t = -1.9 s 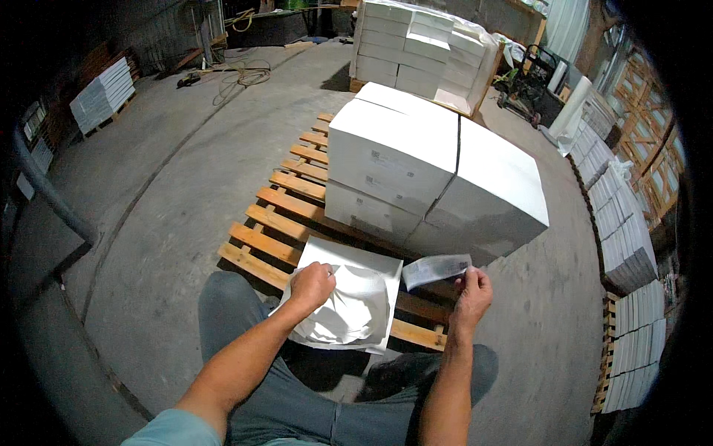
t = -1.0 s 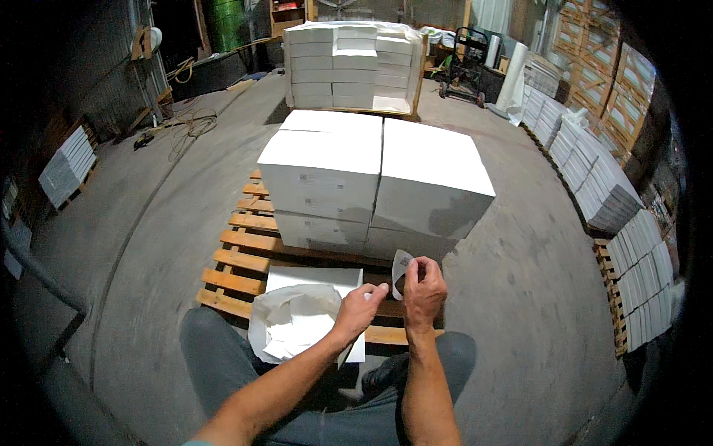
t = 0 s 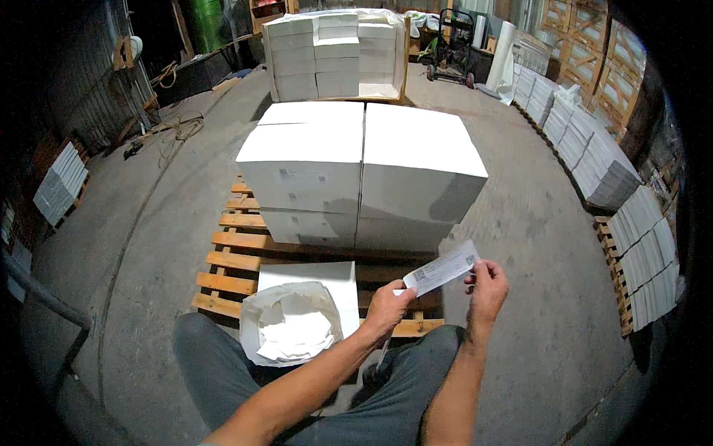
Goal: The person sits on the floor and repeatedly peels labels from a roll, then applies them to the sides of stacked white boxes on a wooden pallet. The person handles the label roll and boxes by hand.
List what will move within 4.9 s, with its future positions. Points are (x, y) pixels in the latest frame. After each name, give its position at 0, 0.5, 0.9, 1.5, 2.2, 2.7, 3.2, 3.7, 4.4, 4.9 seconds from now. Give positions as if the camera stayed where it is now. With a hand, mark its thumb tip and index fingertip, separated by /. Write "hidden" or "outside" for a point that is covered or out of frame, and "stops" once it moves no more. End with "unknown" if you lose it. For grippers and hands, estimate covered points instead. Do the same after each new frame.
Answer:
white QR-code label: (441, 269) (430, 289) (410, 260) (396, 248) (399, 247) (393, 247) (397, 246) (401, 245) hidden hidden
stack of label strips: (383, 348) (384, 342) (377, 304) (365, 292) (371, 289) (370, 292) (369, 292) (383, 307) (323, 347) (308, 351)
left hand: (413, 290)/(411, 292) (406, 293)/(406, 297) (387, 271)/(386, 274) (376, 256)/(374, 253) (379, 254)/(377, 253) (376, 259)/(376, 256) (366, 257)/(365, 256) (399, 269)/(400, 275) (341, 297)/(352, 312) (312, 298)/(337, 311)
right hand: (481, 260)/(477, 262) (454, 292)/(450, 293) (427, 263)/(426, 264) (409, 253)/(411, 251) (407, 261)/(407, 257) (407, 255)/(407, 252) (383, 258)/(380, 249) (426, 294)/(426, 292) outside (330, 356)/(336, 355)

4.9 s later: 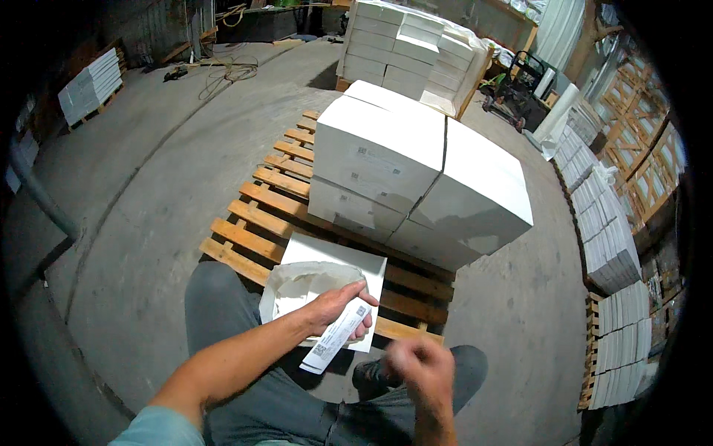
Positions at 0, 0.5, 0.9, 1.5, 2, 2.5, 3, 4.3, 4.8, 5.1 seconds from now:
white QR-code label: hidden (338, 334) (345, 329) (353, 320) (356, 324) (350, 325) (349, 327) (343, 321) (349, 320) (349, 318)
stack of label strips: (336, 336) (315, 362) (318, 361) (321, 357) (315, 352) (311, 340) (307, 344) (306, 342) (310, 339) (313, 337)
left hand: (361, 284)/(377, 304) (363, 287)/(377, 315) (366, 290)/(379, 312) (362, 289)/(377, 306) (369, 290)/(375, 300) (372, 299)/(371, 298) (370, 296)/(373, 301) (362, 294)/(364, 298) (364, 300)/(363, 299) (358, 290)/(362, 297)
right hand: (388, 350)/(390, 349) (371, 310)/(371, 314) (380, 305)/(379, 309) (391, 296)/(388, 300) (393, 295)/(389, 299) (381, 301)/(377, 304) (389, 299)/(381, 301) (382, 298)/(380, 296) stops

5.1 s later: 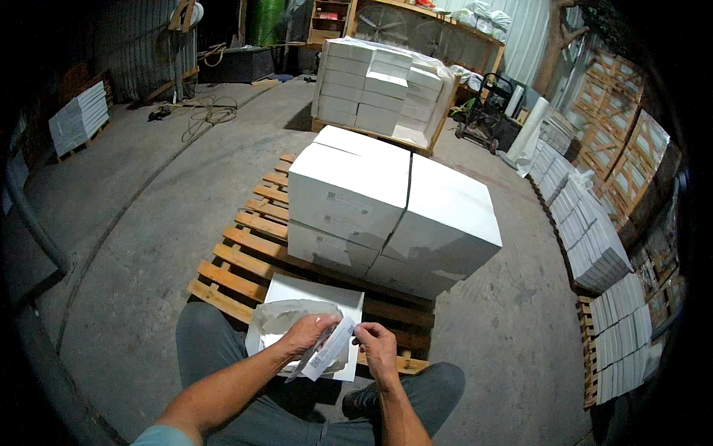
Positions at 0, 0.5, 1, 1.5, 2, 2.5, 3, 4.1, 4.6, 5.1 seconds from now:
white QR-code label: (330, 348) (352, 350) (440, 317) (398, 327) (413, 328) (411, 322) (412, 322) (448, 322) (432, 302) (422, 281)
stack of label strips: (299, 367) (294, 366) (308, 372) (323, 378) (337, 417) hidden hidden (368, 373) (371, 347) (367, 311)
white backing paper strip: hidden (327, 338) (318, 329) (309, 334) hidden hidden hidden hidden hidden hidden
left hand: (335, 322)/(340, 328) (335, 330)/(335, 333) (298, 315)/(294, 309) (379, 327)/(368, 336) (407, 336)/(397, 341) (410, 336)/(399, 342) (394, 330)/(389, 335) (414, 328)/(410, 330) (408, 305)/(401, 306) (391, 284)/(393, 280)
right hand: (355, 328)/(353, 328) (357, 328)/(357, 328) (443, 315)/(439, 315) (414, 317)/(415, 317) (432, 318)/(431, 319) (435, 316)/(435, 317) (431, 317)/(430, 318) (475, 317)/(471, 319) (447, 307)/(445, 310) (432, 288)/(432, 289)

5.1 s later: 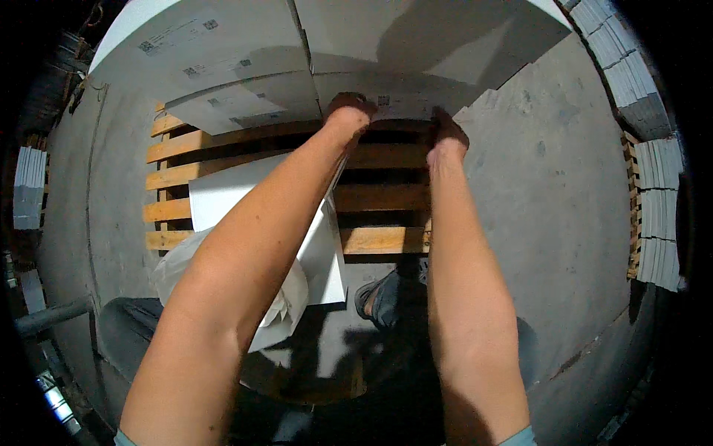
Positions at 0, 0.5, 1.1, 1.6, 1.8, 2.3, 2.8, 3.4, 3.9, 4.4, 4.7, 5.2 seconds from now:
white QR-code label: (405, 107) (394, 90) (407, 88) (407, 88) (407, 88) (407, 88) hidden hidden hidden hidden hidden hidden
stack of label strips: (338, 173) (334, 167) (332, 172) (271, 155) (244, 183) (206, 321) (228, 308) (240, 309) (248, 287) (241, 319) (242, 355) (243, 360)
left hand: (362, 117)/(366, 108) (364, 93)/(355, 91) (359, 105)/(352, 105) (295, 80)/(304, 92) (252, 89)/(271, 102) (182, 241)/(209, 250) (179, 235)/(212, 243) (201, 234)/(228, 239) (200, 232)/(233, 224) (223, 273)/(259, 263) (235, 297)/(278, 319) (240, 291)/(285, 311)
right hand: (439, 108)/(440, 109) (430, 90)/(429, 94) (362, 89)/(361, 87) (444, 100)/(442, 101) (379, 100)/(383, 96) (222, 168)/(232, 162) unknown

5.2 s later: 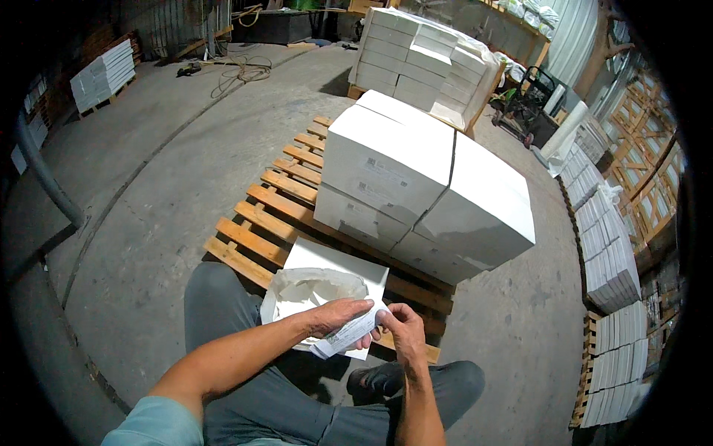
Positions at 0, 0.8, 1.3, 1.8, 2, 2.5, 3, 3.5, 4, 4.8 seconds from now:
white QR-code label: (351, 330) (358, 332) (358, 327) (355, 330) (356, 331) (349, 331) (359, 327) (347, 329) (352, 322) (372, 324)
stack of label strips: (323, 349) (321, 347) (322, 338) (320, 337) (319, 337) (325, 336) (319, 336) (312, 337) hidden hidden
left hand: (371, 300)/(379, 323) (370, 301)/(376, 306) (369, 305)/(370, 305) (370, 306)/(374, 312) (372, 308)/(374, 313) (370, 313)/(368, 313) (371, 317)/(368, 312) (367, 308)/(366, 309) (367, 314)/(365, 311) (350, 300)/(348, 301)

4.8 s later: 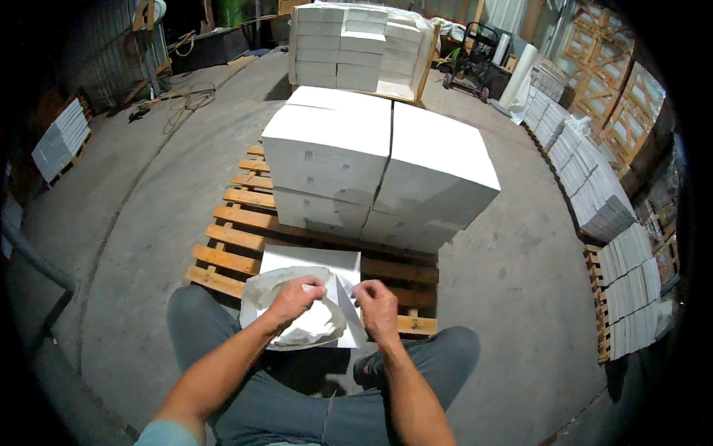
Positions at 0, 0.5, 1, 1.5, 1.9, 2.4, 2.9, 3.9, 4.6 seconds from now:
white QR-code label: (349, 309) (410, 274) (385, 283) (394, 277) (387, 289) (385, 290) (399, 281) (420, 244) (424, 215)
stack of label strips: hidden hidden (324, 334) (348, 311) (340, 321) hidden hidden (356, 284) hidden
left hand: (322, 291)/(321, 292) (298, 287)/(296, 282) (372, 282)/(367, 292) (372, 269)/(373, 285) (380, 293)/(374, 304) (373, 295)/(370, 295) (379, 291)/(375, 287) (396, 243)/(393, 246) (404, 211)/(398, 214)
right hand: (360, 287)/(361, 286) (428, 269)/(428, 270) (406, 273)/(411, 273) (417, 273)/(420, 273) (408, 272)/(413, 274) (412, 274)/(415, 276) (426, 273)/(430, 274) (438, 245)/(436, 247) (444, 213)/(439, 217)

